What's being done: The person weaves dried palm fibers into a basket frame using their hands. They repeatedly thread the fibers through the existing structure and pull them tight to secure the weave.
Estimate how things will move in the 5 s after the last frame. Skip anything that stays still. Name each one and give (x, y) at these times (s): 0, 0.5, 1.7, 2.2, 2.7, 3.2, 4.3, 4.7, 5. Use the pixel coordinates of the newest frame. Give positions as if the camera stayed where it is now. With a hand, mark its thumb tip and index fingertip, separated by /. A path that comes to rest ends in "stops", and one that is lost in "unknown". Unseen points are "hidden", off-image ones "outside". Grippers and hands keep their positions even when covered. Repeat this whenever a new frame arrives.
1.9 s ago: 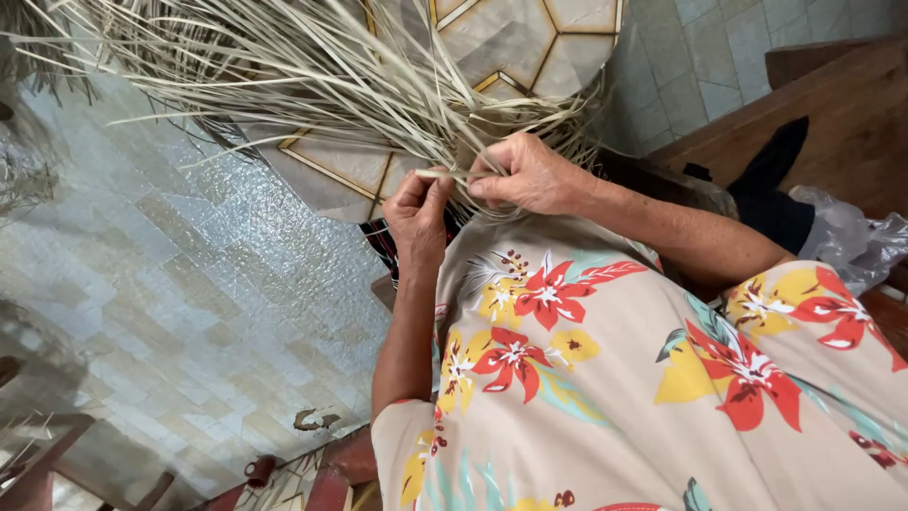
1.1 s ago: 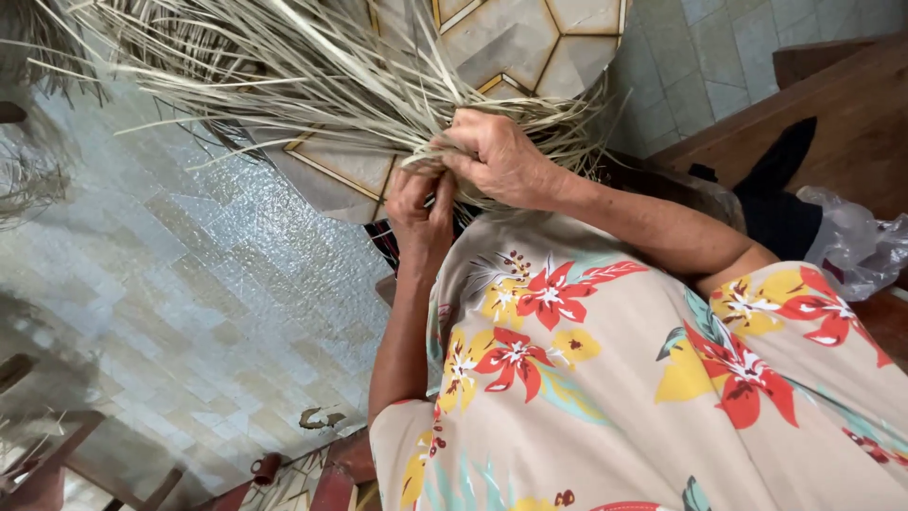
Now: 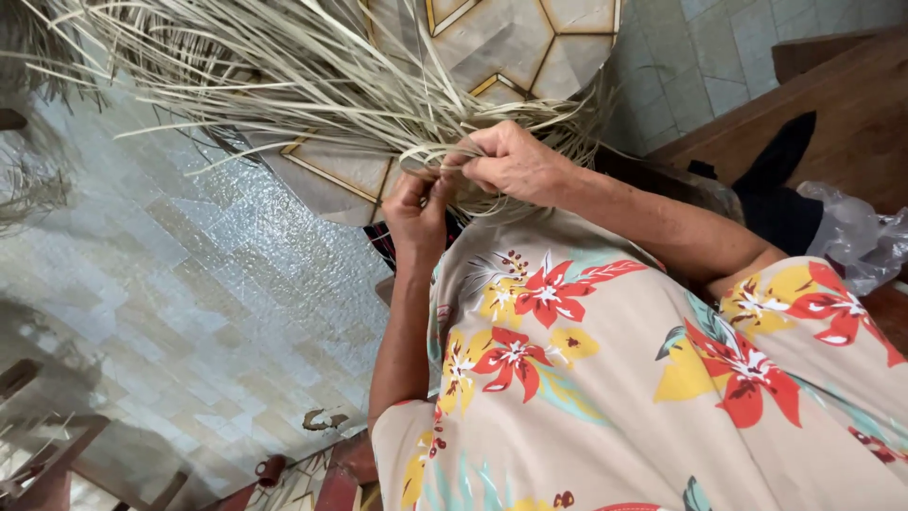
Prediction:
partly woven palm fiber basket with long loose strands: (454, 139) (444, 136) (458, 132) (460, 140) (454, 134) (439, 110) (453, 118) (457, 121) (451, 133)
left hand: (445, 170)/(448, 175) (430, 164)/(437, 165) (438, 163)/(439, 178) (335, 105)/(338, 110) (442, 167)/(437, 176) (426, 142)/(416, 139) (502, 227)/(502, 235) (432, 163)/(427, 173) (433, 170)/(434, 176)
right hand: (466, 171)/(454, 181) (443, 160)/(453, 161) (448, 225)/(439, 193) (487, 203)/(490, 202) (458, 197)/(471, 184) (437, 158)/(421, 133) (454, 169)/(469, 140) (452, 192)/(471, 169) (451, 191)/(470, 175)

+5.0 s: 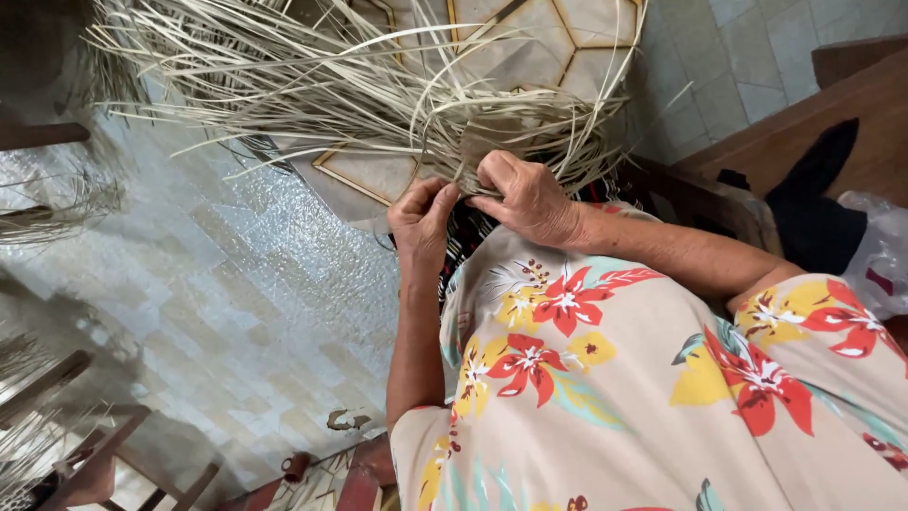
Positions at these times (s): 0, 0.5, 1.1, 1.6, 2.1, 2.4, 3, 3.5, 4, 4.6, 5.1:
partly woven palm fiber basket with long loose strands: (471, 145) (455, 135) (455, 135) (467, 141) (472, 143) (469, 135) (475, 141) stops
left hand: (452, 180)/(454, 186) (454, 176)/(458, 177) (460, 174)/(459, 169) (465, 179)/(463, 178) (471, 180)/(467, 176) (469, 176)/(470, 183) (467, 175)/(472, 174) (472, 174)/(475, 174) (468, 171)/(471, 177) (471, 173)/(472, 184) (462, 169)/(469, 174)
right hand: (471, 201)/(488, 185) (433, 182)/(440, 173) (448, 181)/(451, 178) (473, 196)/(484, 191) (489, 203)/(488, 200) (482, 185)/(454, 172) (473, 211)/(479, 205) (493, 186)/(503, 186) (494, 197)/(487, 198) (474, 177)/(469, 169) (477, 199)/(485, 190)

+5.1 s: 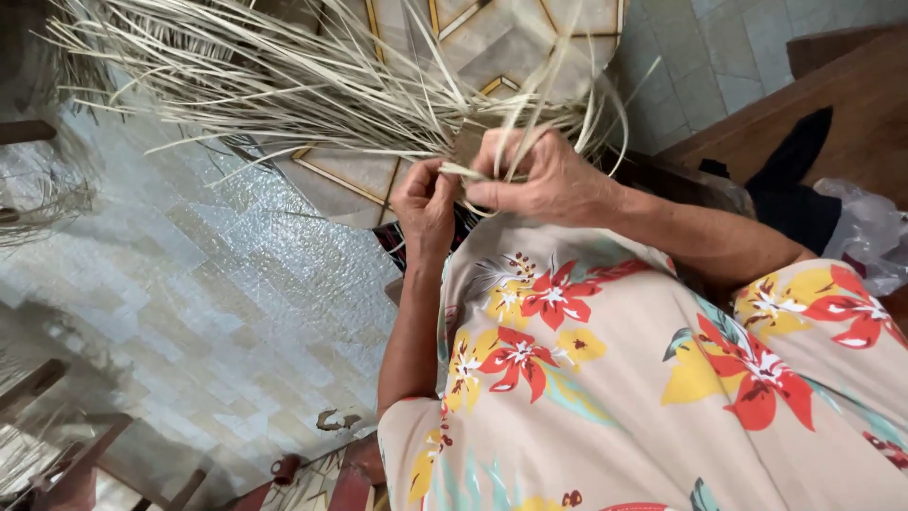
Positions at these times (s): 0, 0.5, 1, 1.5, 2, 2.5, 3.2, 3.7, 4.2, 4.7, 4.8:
left hand: (447, 163)/(455, 169) (449, 164)/(454, 174) (448, 165)/(455, 173) (447, 165)/(451, 167) (457, 161)/(460, 170) (446, 157)/(444, 161) (453, 168)/(449, 180) (446, 160)/(439, 164) (443, 151)/(441, 181) (483, 213)/(481, 207) (457, 181)/(437, 177)
right hand: (463, 194)/(471, 185) (478, 177)/(470, 175) (463, 158)/(458, 154) (438, 160)/(433, 152) (489, 205)/(541, 175) (495, 200)/(504, 193) (491, 208)/(498, 205) (450, 166)/(432, 154) (421, 313)/(429, 316) (472, 189)/(491, 170) (472, 210)/(494, 183)

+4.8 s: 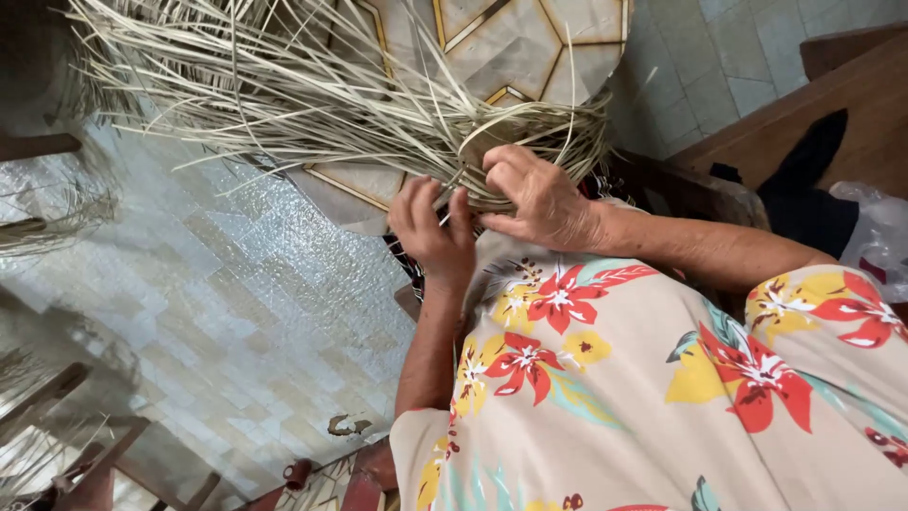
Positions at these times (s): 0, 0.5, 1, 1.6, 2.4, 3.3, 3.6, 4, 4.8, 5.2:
partly woven palm fiber basket with long loose strands: (471, 145) (467, 152) (455, 139) (446, 136) (457, 141) (457, 142) (458, 149) (454, 141) (458, 145) (461, 147)
left hand: (460, 189)/(440, 185) (450, 192)/(448, 189) (448, 189)/(447, 180) (450, 181)/(453, 181) (458, 177)/(459, 176) (447, 173)/(457, 182) (451, 174)/(459, 187) (456, 173)/(453, 181) (446, 166)/(453, 178) (454, 172)/(458, 182)
right hand: (475, 217)/(496, 190) (474, 205)/(489, 199) (430, 179)/(435, 177) (434, 175)/(440, 177) (474, 181)/(459, 183) (455, 196)/(469, 191) (474, 189)/(484, 184) (468, 174)/(445, 175) (461, 190)/(481, 185) (476, 184)/(476, 185)

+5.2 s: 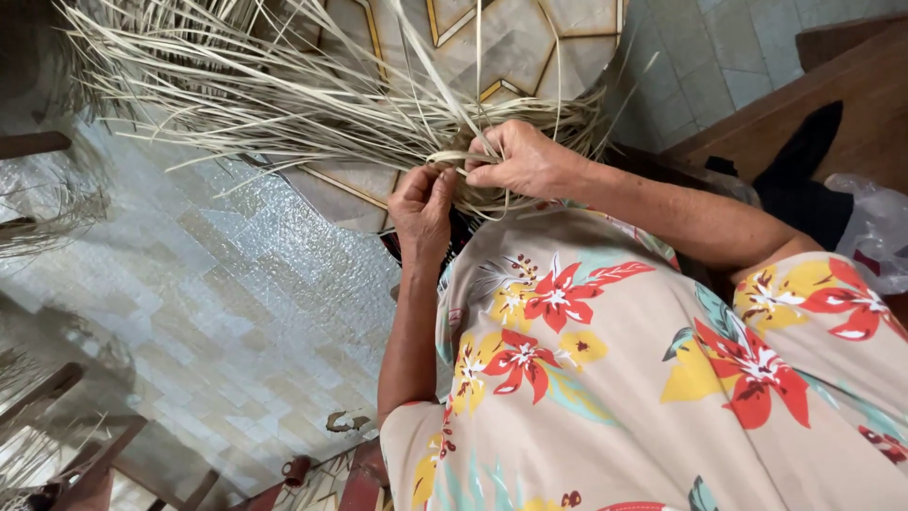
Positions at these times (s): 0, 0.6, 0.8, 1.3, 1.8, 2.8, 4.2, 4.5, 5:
left hand: (450, 168)/(455, 178) (443, 163)/(448, 164) (444, 166)/(445, 170) (445, 165)/(449, 179) (437, 160)/(446, 168) (441, 162)/(434, 168) (454, 188)/(444, 176) (430, 181)/(424, 181) (431, 185)/(434, 191)
right hand: (472, 180)/(472, 181) (451, 166)/(443, 156) (447, 160)/(451, 162) (484, 206)/(521, 163) (477, 199)/(493, 192) (447, 192)/(445, 170) (461, 204)/(477, 172) (469, 212)/(471, 195) (429, 191)/(439, 191)

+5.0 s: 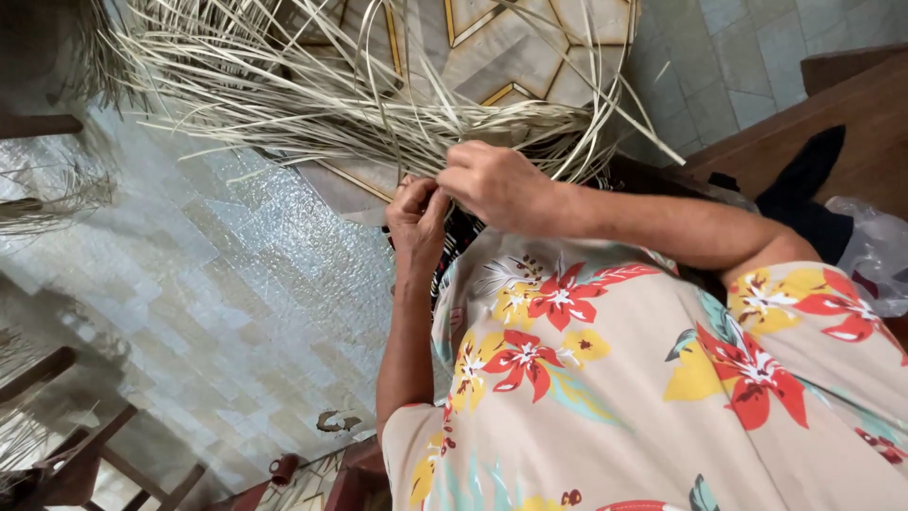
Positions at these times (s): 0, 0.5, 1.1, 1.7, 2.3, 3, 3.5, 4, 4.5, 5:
right hand: (443, 186)/(452, 187) (439, 176)/(442, 167) (455, 192)/(462, 188) (484, 184)/(502, 188) (482, 193)/(479, 192) (475, 182)/(441, 176) (446, 183)/(426, 164) (460, 199)/(464, 193) (480, 180)/(459, 184) (453, 173)/(446, 164)

